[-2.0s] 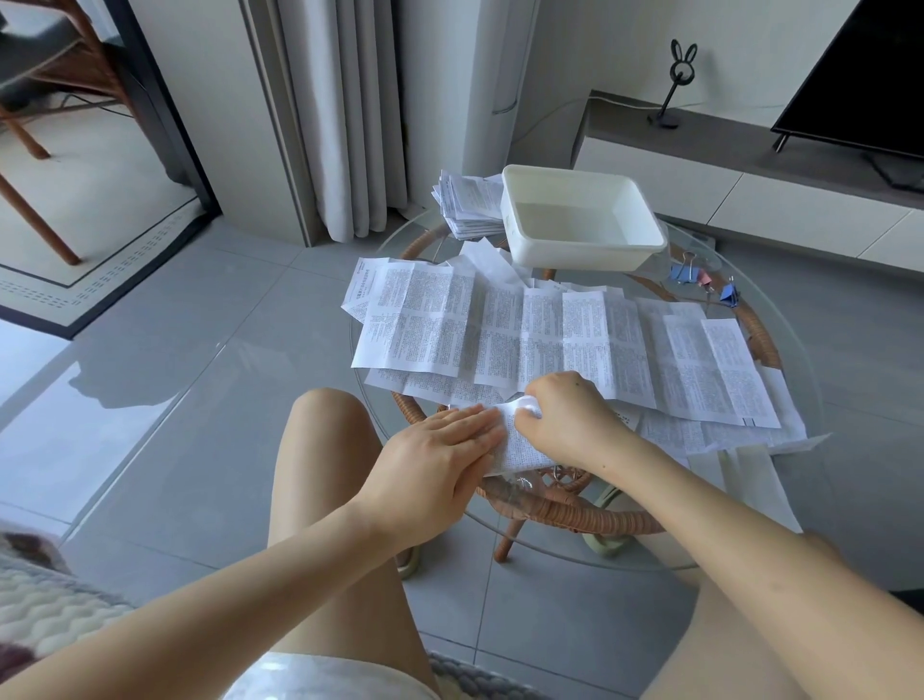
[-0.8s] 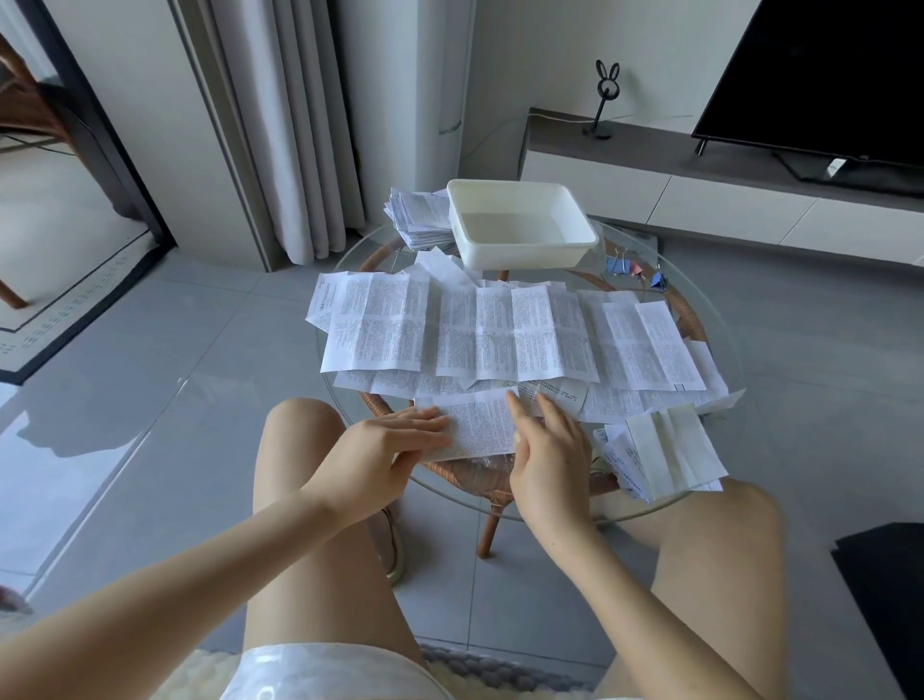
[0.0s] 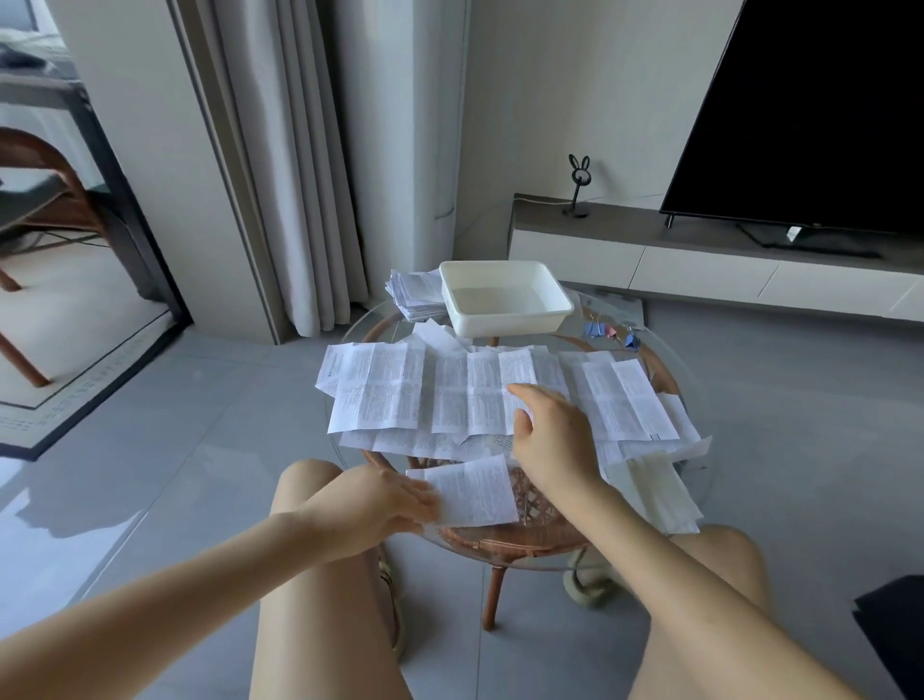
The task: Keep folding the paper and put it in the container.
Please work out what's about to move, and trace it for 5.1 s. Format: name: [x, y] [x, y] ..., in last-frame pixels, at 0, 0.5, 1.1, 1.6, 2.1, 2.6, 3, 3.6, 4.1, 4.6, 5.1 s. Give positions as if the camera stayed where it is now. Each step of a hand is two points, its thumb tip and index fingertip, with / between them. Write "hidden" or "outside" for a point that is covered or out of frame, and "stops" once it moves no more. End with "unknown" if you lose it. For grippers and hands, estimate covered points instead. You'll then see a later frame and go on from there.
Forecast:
small folded white leaflet: [468, 492] [412, 229] [426, 277] stops
long printed white leaflet: [494, 390] [494, 390] [494, 390] [494, 390] [506, 396] [461, 308] [475, 285] [489, 478] [466, 454] [451, 437] [463, 432]
white plastic container: [504, 297] [504, 282] [512, 270] [494, 284] stops
left hand: [417, 530]/[434, 517] [379, 240]/[386, 245] [403, 296]/[407, 290] [400, 290]/[406, 286] [380, 305]/[370, 309] [330, 287]/[341, 256] [409, 251]/[412, 223] [401, 391]/[397, 422] [413, 353]/[406, 349] [427, 344]/[431, 342] [442, 326]/[438, 327]
right hand: [525, 408]/[511, 380] [495, 312]/[492, 279] [498, 306]/[504, 313] [491, 347]/[474, 317] [416, 441]/[417, 378] [513, 278]/[499, 283] [537, 275]/[517, 282] [530, 433]/[550, 456] [491, 389]/[523, 387] [455, 347]/[464, 356] [460, 322]/[486, 292]

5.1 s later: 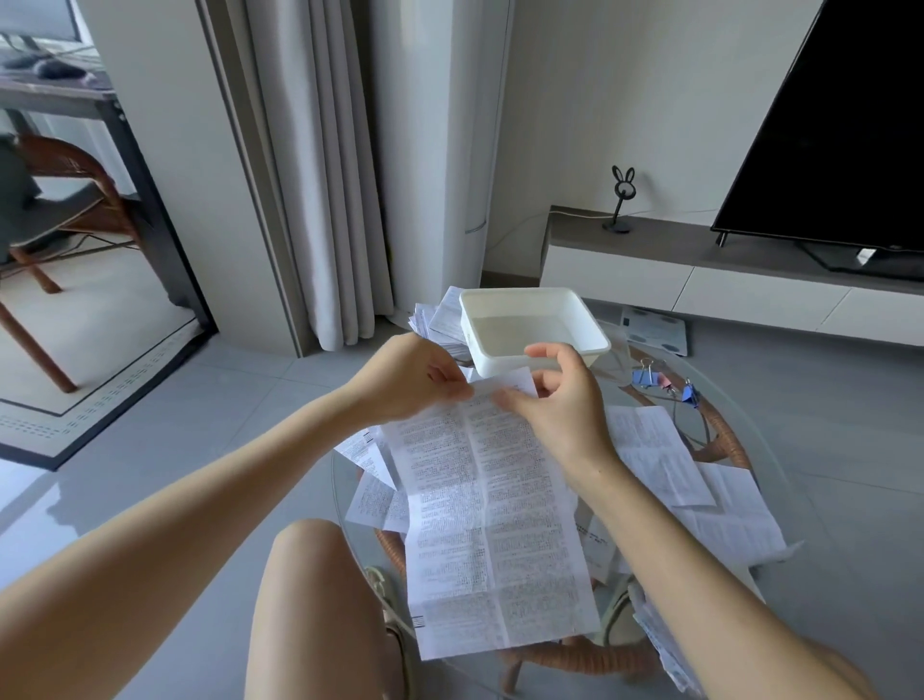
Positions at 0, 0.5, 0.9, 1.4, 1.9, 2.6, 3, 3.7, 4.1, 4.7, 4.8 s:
long printed white leaflet: [488, 517] [504, 507] [508, 495] [514, 484] [528, 508] [456, 491] [455, 504] [464, 518] [483, 544] stops
left hand: [468, 389]/[464, 389] [477, 383]/[476, 385] [484, 382]/[490, 382] [490, 379]/[497, 376] [495, 395]/[497, 398] [381, 461]/[385, 466] [362, 480]/[364, 492] [407, 421]/[408, 427] [502, 486]/[504, 481] [409, 466]/[446, 456] [365, 543]/[425, 534]
right hand: [490, 388]/[523, 351] [523, 369]/[527, 363] [535, 369]/[536, 375] [547, 352]/[545, 369] [531, 364]/[543, 380] [456, 501]/[455, 454] [493, 535]/[479, 470] [562, 638]/[531, 535] [560, 625]/[530, 617] [537, 569]/[528, 562] [542, 572]/[526, 558]

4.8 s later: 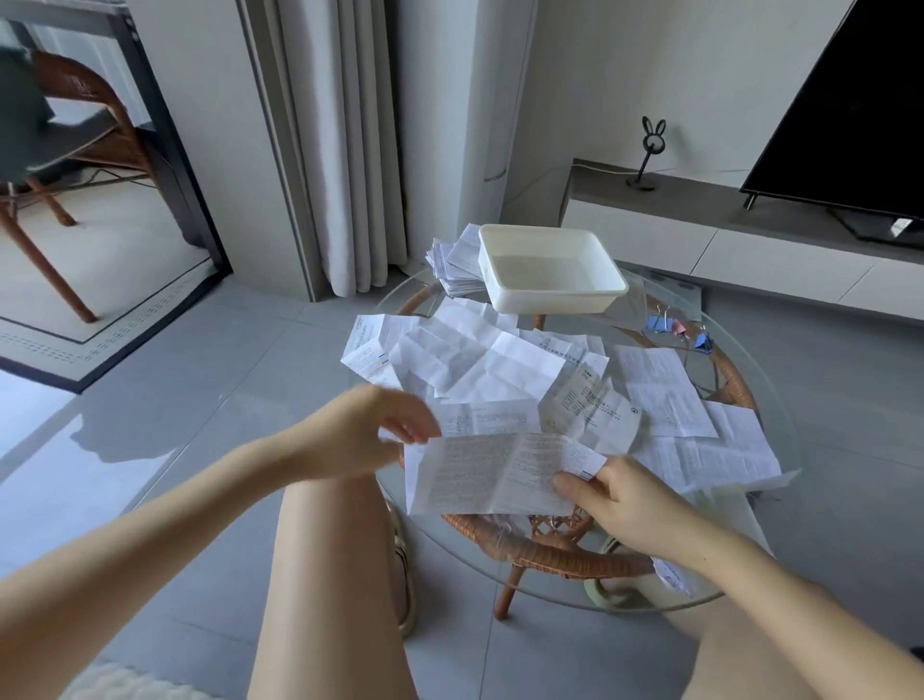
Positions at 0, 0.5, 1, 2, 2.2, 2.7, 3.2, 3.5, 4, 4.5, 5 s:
long printed white leaflet: [494, 462] [475, 468] [471, 462] [481, 461] [480, 460] [480, 462] [477, 460] [473, 456] [473, 461] [476, 467] [481, 449]
left hand: [383, 445]/[441, 440] [434, 497]/[422, 514] [424, 486]/[395, 485] [468, 467]/[459, 448] [466, 466]/[458, 448] [463, 470]/[449, 449] [480, 478]/[458, 410] [494, 481]/[455, 410] [441, 474]/[446, 452] [407, 575]/[427, 507] [422, 461]/[436, 466]
right hand: [551, 474]/[534, 472] [528, 492]/[543, 514] [519, 462]/[549, 465] [521, 442]/[552, 459] [518, 440]/[551, 459] [513, 443]/[560, 464] [507, 440]/[542, 450] [509, 498]/[535, 447] [533, 511]/[530, 460] [551, 521]/[535, 463] [502, 499]/[495, 482]

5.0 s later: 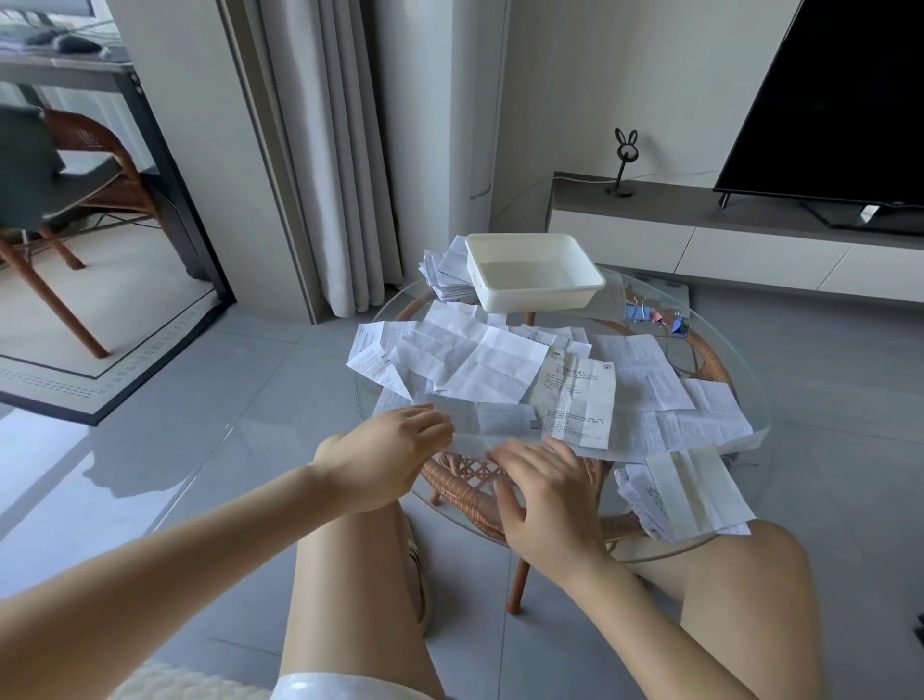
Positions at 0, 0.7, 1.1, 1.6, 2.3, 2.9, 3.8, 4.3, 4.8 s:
long printed white leaflet: [476, 429] [503, 478] [491, 468] [490, 461] [485, 464] [493, 465] stops
left hand: [425, 443]/[437, 447] [447, 483]/[489, 463] [471, 485]/[482, 486] [458, 459]/[444, 424] [461, 461]/[438, 425] [446, 476]/[474, 461] [478, 470]/[482, 463] [477, 471]/[480, 461] [459, 476]/[484, 470]
right hand: [497, 470]/[490, 457] [518, 479]/[516, 477] [563, 501]/[504, 451] [509, 454]/[534, 478] [517, 451]/[543, 472] [521, 447]/[542, 468] [514, 487]/[535, 427] [555, 505]/[532, 431] [551, 499]/[521, 442]

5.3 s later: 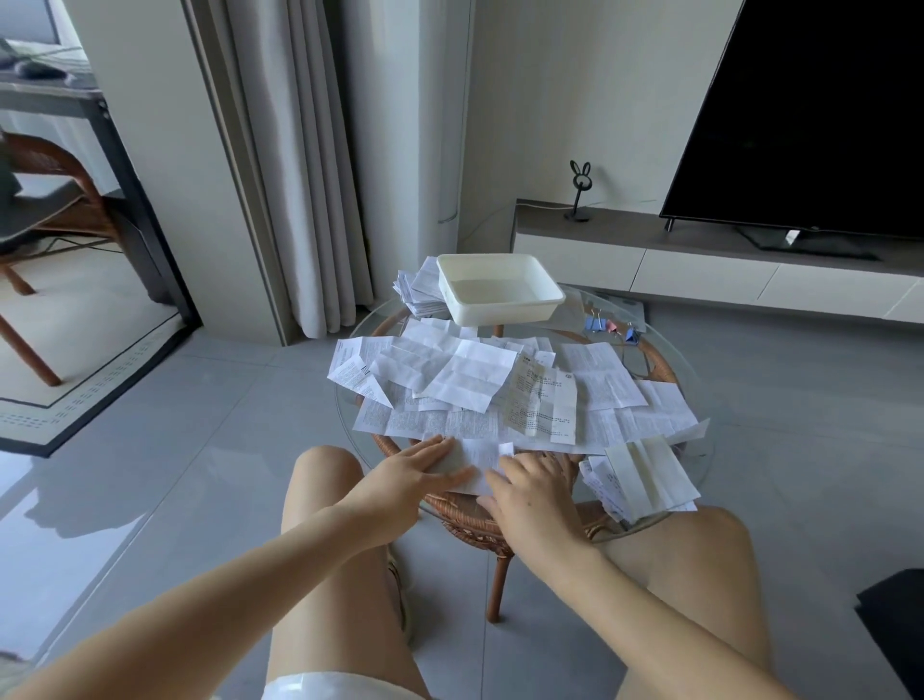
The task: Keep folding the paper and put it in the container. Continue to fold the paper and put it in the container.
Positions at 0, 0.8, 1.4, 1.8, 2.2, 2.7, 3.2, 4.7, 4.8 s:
long printed white leaflet: [474, 466] [455, 283] [427, 280] stops
white leaflet with bold title: [449, 369] [449, 369] [449, 369] [449, 369] [469, 392] [466, 332] [498, 409] [488, 460] [489, 461]
left hand: [395, 480]/[475, 447] [430, 278]/[430, 280] [403, 288]/[406, 287] [402, 279]/[391, 299] [486, 247]/[494, 247] [489, 352]/[487, 331] [458, 429]/[489, 415] [441, 468]/[466, 458] [440, 487]/[465, 461]
right hand: [493, 524]/[502, 504] [544, 286]/[539, 287] [511, 313]/[507, 302] [512, 310]/[505, 300] [482, 334]/[481, 335] [492, 358]/[483, 339] [540, 442]/[514, 448] [483, 416]/[495, 423] [484, 415]/[494, 422]

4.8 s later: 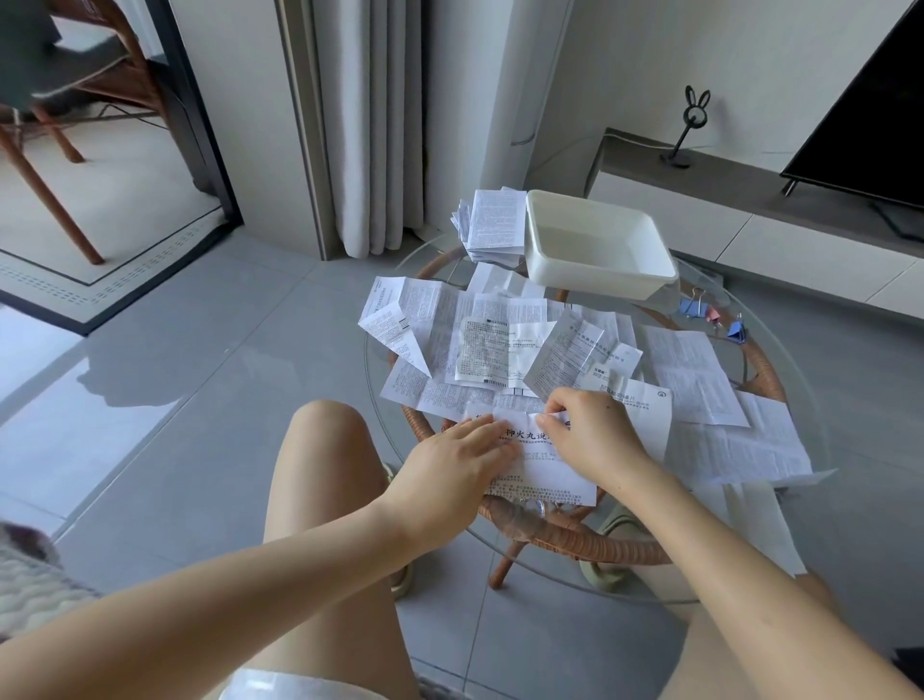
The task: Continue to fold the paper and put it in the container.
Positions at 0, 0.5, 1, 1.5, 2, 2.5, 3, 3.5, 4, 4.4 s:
white leaflet with bold title: [531, 455] [530, 452] [527, 451] [515, 443] [500, 486] [508, 467] [506, 472] [512, 476] [510, 466] [504, 470]
left hand: [470, 481]/[506, 458] [498, 464]/[507, 457] [504, 479]/[509, 455] [460, 493]/[517, 497] [464, 552]/[490, 517] [476, 460]/[461, 479] [470, 458]/[445, 485] [476, 459]/[490, 460] [463, 473]/[499, 462] [466, 527]/[490, 482]
right hand: [539, 406]/[549, 416] [542, 405]/[548, 405] [585, 504]/[587, 452] [563, 500]/[558, 481] [532, 580]/[530, 527] [542, 456]/[558, 492] [535, 437]/[549, 455] [529, 434]/[543, 447] [537, 480]/[540, 436] [657, 547]/[618, 485]

